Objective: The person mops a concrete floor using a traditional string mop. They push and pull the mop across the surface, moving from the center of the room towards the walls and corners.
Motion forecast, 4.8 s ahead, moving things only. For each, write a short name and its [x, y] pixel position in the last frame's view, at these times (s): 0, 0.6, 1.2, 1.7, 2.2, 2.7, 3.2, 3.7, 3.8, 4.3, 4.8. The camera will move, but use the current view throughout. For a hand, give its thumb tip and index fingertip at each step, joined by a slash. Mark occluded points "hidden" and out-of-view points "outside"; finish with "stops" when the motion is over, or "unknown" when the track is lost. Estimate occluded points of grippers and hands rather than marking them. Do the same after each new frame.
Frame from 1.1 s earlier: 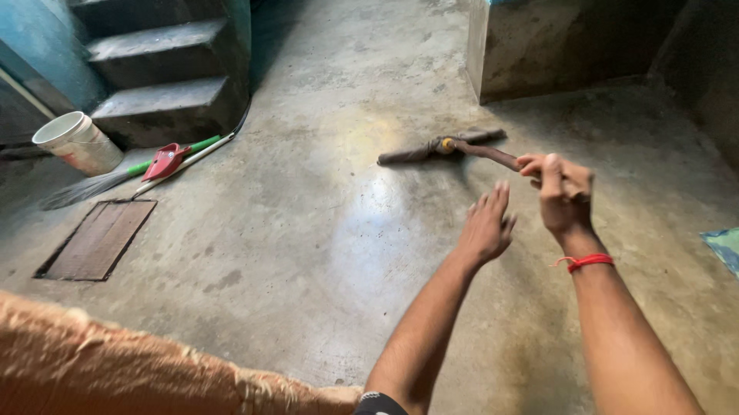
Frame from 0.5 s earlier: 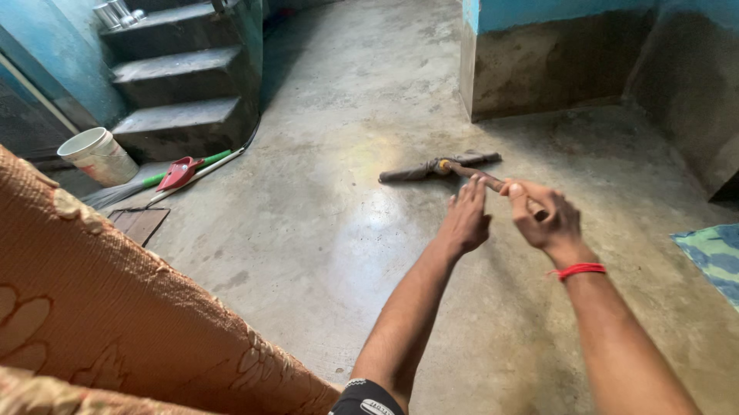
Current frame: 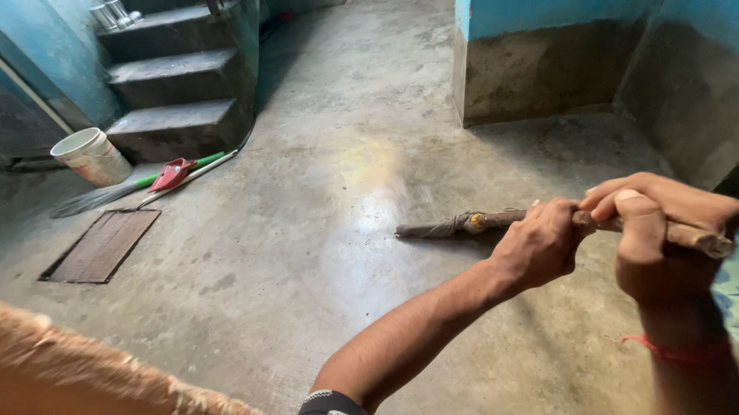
cloth-headed mop with wooden handle: [487, 220] [488, 140] [549, 195] [654, 245] [557, 144] [571, 173] [591, 273] [509, 222] [493, 212] [466, 209] [453, 316]
left hand: [586, 230]/[578, 210] [498, 247]/[496, 205] [531, 233]/[543, 188] [723, 276]/[714, 242] [544, 250]/[546, 241] [481, 258]/[482, 241] [661, 277]/[657, 252] [592, 224]/[597, 212] [557, 217]/[563, 204] [432, 281]/[428, 250] [471, 241]/[466, 224]
right hand: [632, 189]/[595, 208] [522, 188]/[509, 186] [591, 222]/[576, 220] outside [585, 202]/[575, 200] [582, 224]/[570, 224] outside/[706, 255] [656, 197]/[608, 217] [608, 197]/[571, 211] [466, 242]/[456, 239] [501, 215]/[471, 245]

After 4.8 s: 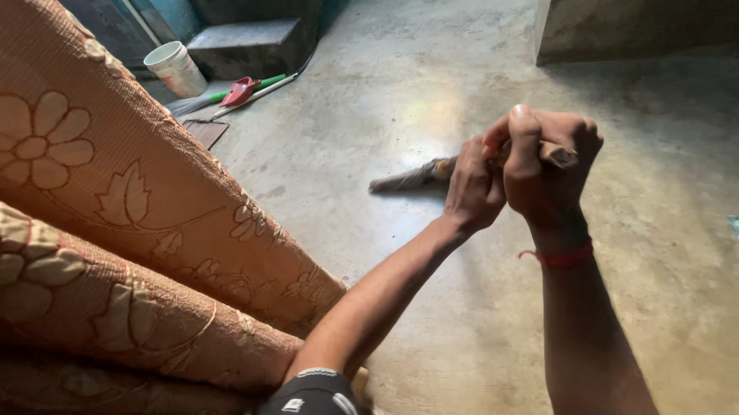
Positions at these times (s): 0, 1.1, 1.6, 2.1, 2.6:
cloth-headed mop with wooden handle: [446, 169] [360, 110] [348, 120] [341, 130] [341, 130]
left hand: [504, 162]/[503, 145] [394, 199]/[394, 171] [377, 198]/[377, 178] [388, 188]/[385, 170] [374, 82]/[385, 143]
right hand: [526, 104]/[492, 141] [400, 170]/[399, 161] [384, 207]/[390, 192] [423, 253]/[416, 239] [465, 102]/[457, 166]

